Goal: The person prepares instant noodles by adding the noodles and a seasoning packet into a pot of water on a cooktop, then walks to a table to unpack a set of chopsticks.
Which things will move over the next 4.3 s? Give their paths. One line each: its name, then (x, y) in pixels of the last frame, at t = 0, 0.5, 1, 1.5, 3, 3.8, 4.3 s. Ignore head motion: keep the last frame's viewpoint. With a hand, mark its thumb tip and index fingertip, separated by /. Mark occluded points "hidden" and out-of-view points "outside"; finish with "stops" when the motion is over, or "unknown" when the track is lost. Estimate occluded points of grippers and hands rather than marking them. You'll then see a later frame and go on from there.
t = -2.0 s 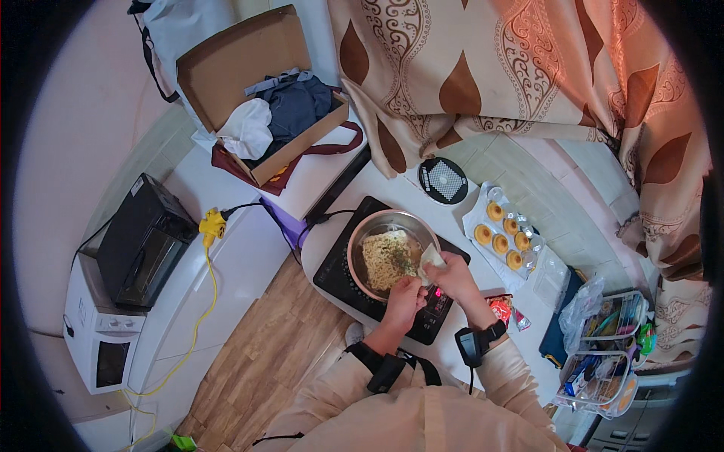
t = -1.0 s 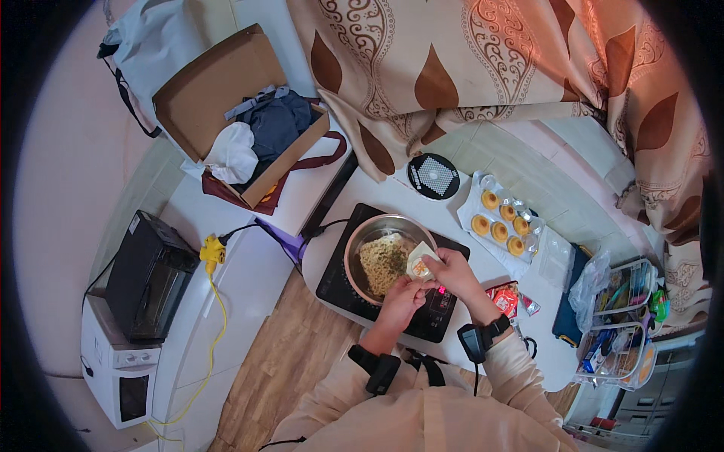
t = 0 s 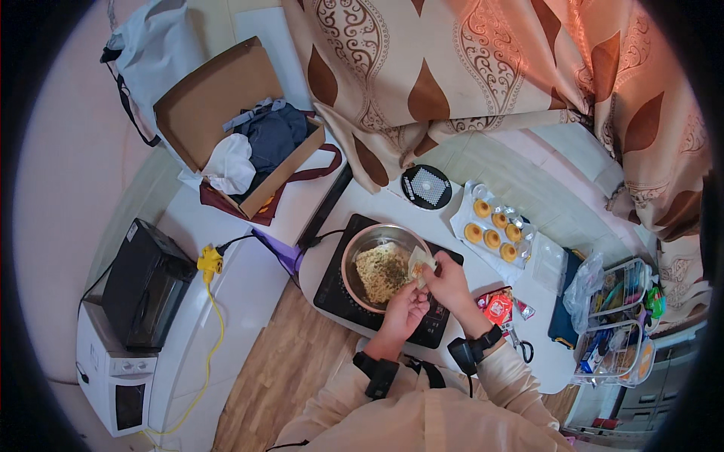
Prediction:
pale seasoning packet: (420, 264) (415, 270) (413, 271) (414, 266) (488, 307) (489, 305) hidden
red-orange seasoning sachet: (498, 308) (498, 308) (498, 308) (498, 308) (489, 307) (485, 302) (508, 318)
left hand: (413, 281)/(417, 285) (411, 281)/(416, 282) (408, 281)/(417, 285) (407, 282)/(416, 281) (482, 323)/(478, 292) (485, 313)/(480, 296) (490, 324)/(494, 309)
right hand: (423, 268)/(431, 270) (426, 275)/(432, 276) (414, 272)/(420, 272) (415, 265)/(422, 263) (489, 313)/(486, 311) (491, 314)/(490, 310) (495, 324)/(494, 318)

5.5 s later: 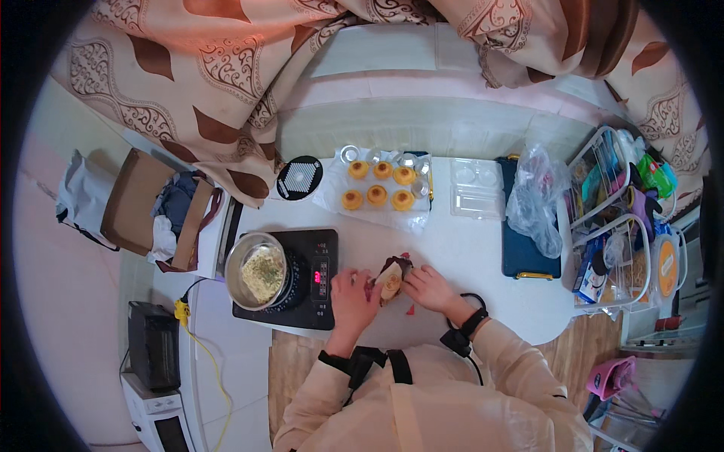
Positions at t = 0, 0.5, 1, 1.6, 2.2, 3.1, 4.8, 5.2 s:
pink-red instant noodle wrapper: (388, 279) (372, 301) (338, 357) (331, 368) (333, 347) (527, 413) (679, 311) (684, 275)
left hand: (381, 288)/(367, 270) (348, 311)/(345, 292) (322, 374)/(315, 357) (314, 382)/(309, 371) (330, 350)/(328, 336) (499, 404)/(520, 387) (672, 308)/(672, 303) (681, 269)/(680, 266)
right hand: (412, 290)/(408, 285) (411, 307)/(406, 304) (417, 318)/(412, 310) (372, 299)/(368, 298) (356, 355)/(346, 353) outside/(540, 450) (675, 330)/(679, 318) (641, 362)/(641, 362)

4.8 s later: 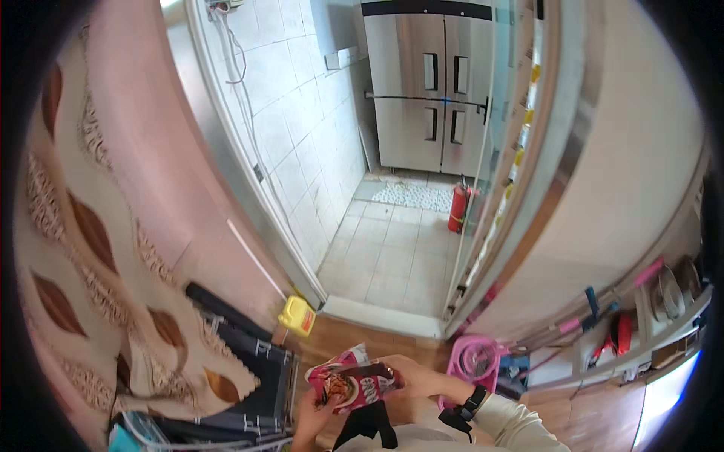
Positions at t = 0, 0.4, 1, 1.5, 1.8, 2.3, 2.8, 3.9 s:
pink-red instant noodle wrapper: (353, 382) (343, 280) (368, 175) (407, 146) (442, 133) (491, 138) (542, 165) (609, 188)
left hand: (338, 398)/(334, 389) (327, 276)/(324, 275) (357, 168)/(357, 170) (396, 134)/(396, 135) (436, 117)/(436, 118) (487, 117)/(489, 117) (535, 134)/(538, 135) (611, 161)/(614, 162)
right hand: (389, 395)/(379, 366) (467, 338)/(468, 335) (441, 251)/(441, 257) (448, 220)/(449, 225) (438, 231)/(437, 237) (471, 190)/(470, 195) (508, 204)/(506, 209) (615, 174)/(618, 174)

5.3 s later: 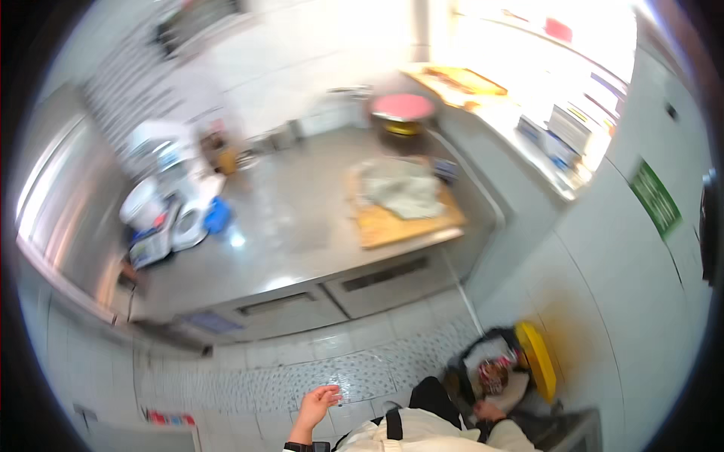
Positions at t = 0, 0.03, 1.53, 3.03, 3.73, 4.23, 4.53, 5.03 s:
left hand: (325, 391)/(331, 387) (322, 395)/(329, 391) (142, 399)/(143, 396) (123, 445)/(126, 446) unknown
right hand: (469, 404)/(473, 403) (471, 408)/(476, 408) (182, 365)/(188, 368) (136, 396)/(137, 394) outside unknown

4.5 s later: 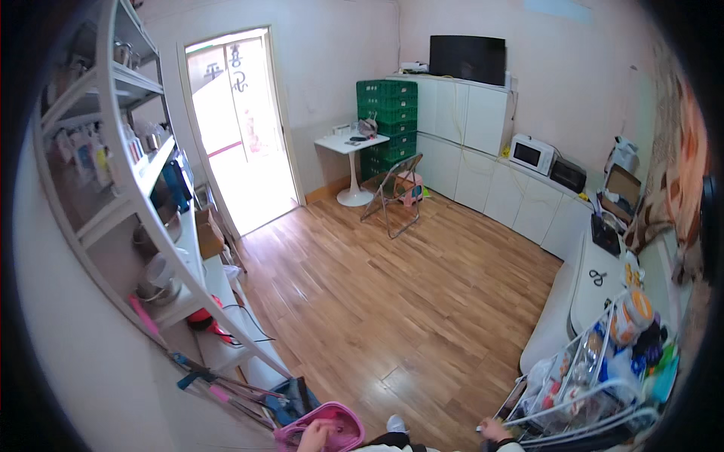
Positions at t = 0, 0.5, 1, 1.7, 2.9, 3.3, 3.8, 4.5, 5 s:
white cutlery case base: hidden hidden hidden (327, 133) (327, 133) (323, 136) (314, 142) (313, 141) (317, 130)
white cutlery case lid: hidden hidden hidden (327, 132) (327, 132) (323, 135) (315, 141) (315, 140) (325, 125)
left hand: (325, 429)/(329, 426) (342, 298)/(346, 299) (302, 249)/(304, 248) (302, 175)/(303, 175) (312, 154)/(312, 156) (311, 157)/(311, 158) (314, 141)/(313, 145) (315, 143)/(319, 146) (315, 130)/(322, 132)
right hand: (475, 427)/(477, 425) (455, 380)/(456, 384) (391, 233)/(393, 236) (361, 185)/(362, 184) (338, 135)/(340, 133) (328, 137)/(327, 135) (320, 142)/(321, 143) (319, 143)/(321, 141) (326, 130)/(329, 129)

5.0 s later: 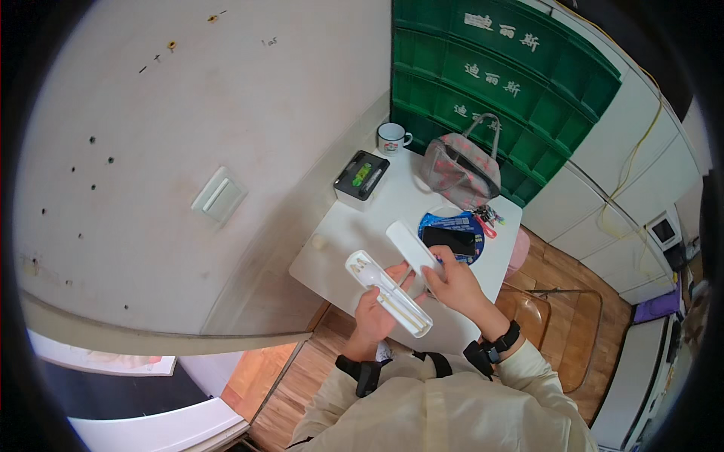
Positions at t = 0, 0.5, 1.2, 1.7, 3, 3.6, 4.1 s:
white cutlery case base: (388, 294) (383, 287) (370, 285) (371, 282) (369, 281) (378, 282) (373, 280)
white cutlery case lid: (415, 252) (391, 271) (381, 273) (382, 271) hidden hidden hidden
pair of chopsticks: (398, 308) (389, 294) (374, 290) (375, 288) (376, 287) (384, 292) (385, 295)
left hand: (373, 285)/(400, 267) (377, 282)/(394, 261) (367, 282)/(371, 260) (369, 282)/(374, 261) (399, 291)/(374, 272) (393, 300)/(382, 275) (387, 298)/(375, 278)
right hand: (426, 270)/(432, 254) (404, 296)/(406, 288) (387, 299)/(393, 293) (388, 296)/(394, 291) (371, 272)/(377, 269) (376, 276)/(382, 274) (369, 273)/(374, 270)

